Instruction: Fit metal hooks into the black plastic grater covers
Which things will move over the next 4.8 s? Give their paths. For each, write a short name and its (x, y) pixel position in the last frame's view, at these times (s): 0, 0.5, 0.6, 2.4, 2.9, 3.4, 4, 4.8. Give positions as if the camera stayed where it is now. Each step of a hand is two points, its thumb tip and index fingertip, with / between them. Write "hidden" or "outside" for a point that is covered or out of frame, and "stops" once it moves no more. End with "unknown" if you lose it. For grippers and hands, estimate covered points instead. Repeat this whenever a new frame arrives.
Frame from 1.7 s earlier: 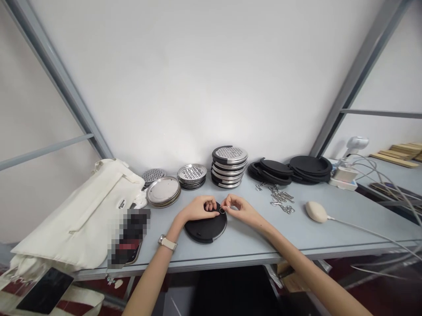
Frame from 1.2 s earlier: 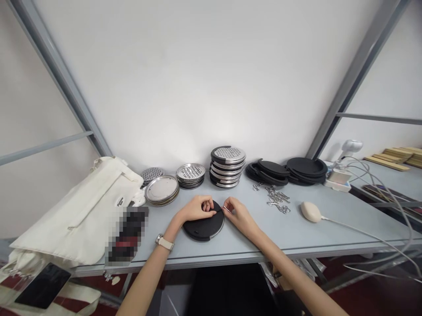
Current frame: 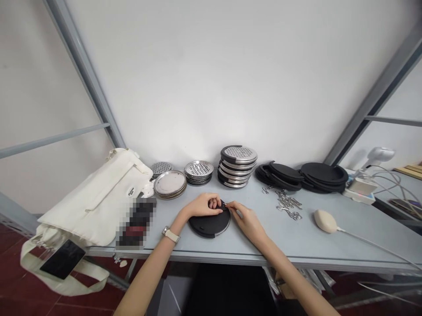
left hand: (222, 213)/(220, 207) (222, 213)/(226, 205) (222, 213)/(226, 205) (228, 211)/(229, 210) (228, 211)/(228, 209) (228, 211)/(227, 210) (228, 210)/(225, 209) (227, 210)/(228, 206)

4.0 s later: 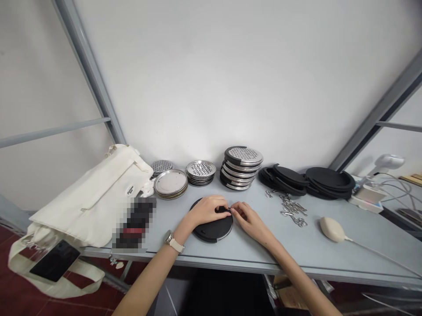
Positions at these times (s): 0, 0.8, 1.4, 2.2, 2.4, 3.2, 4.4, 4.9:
round black plastic grater cover: (212, 219) (211, 220) (211, 219) (211, 220) (211, 220) (211, 219) (212, 224) (215, 227)
right hand: (234, 209)/(233, 211) (235, 213)/(235, 220) (235, 212)/(235, 219) (235, 213)/(234, 220) (235, 212)/(235, 219) (234, 213)/(234, 219) (236, 212)/(233, 209) (235, 212)/(233, 216)

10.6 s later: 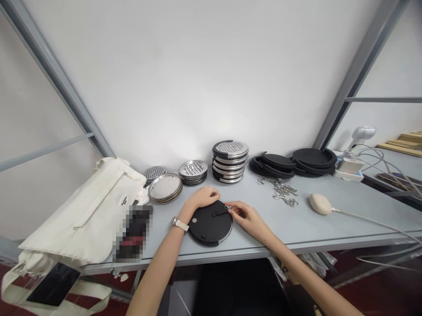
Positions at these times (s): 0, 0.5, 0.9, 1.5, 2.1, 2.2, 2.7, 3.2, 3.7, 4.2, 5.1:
right hand: (230, 210)/(223, 205) (230, 210)/(226, 209) (234, 206)/(229, 201) (232, 208)/(227, 206) (234, 204)/(231, 204) (234, 204)/(234, 200) (230, 204)/(232, 206) (226, 203)/(227, 205) (229, 206)/(224, 205) stops

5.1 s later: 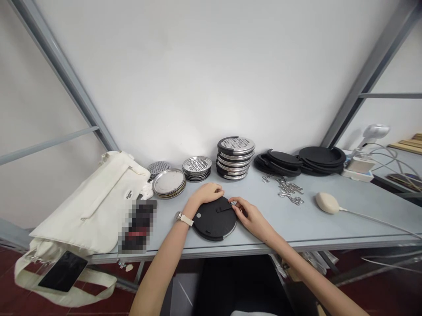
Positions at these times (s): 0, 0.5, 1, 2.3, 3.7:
left hand: (223, 192)/(218, 198) (222, 192)/(218, 198) (223, 192)/(219, 198) (222, 190)/(218, 196) (230, 204)/(233, 198)

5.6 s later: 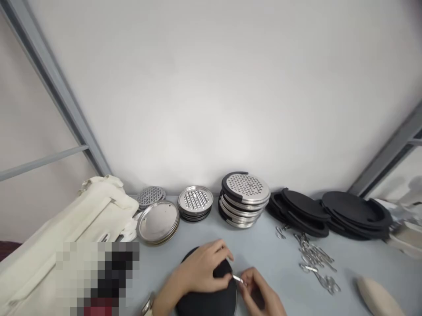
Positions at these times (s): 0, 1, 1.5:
round black plastic grater cover: (206, 285) (206, 298) (206, 301)
left hand: (228, 277)/(233, 263) (234, 289)/(234, 281) (232, 275)/(229, 276)
right hand: (237, 282)/(241, 288) (245, 286)/(234, 284) (249, 285)/(235, 278)

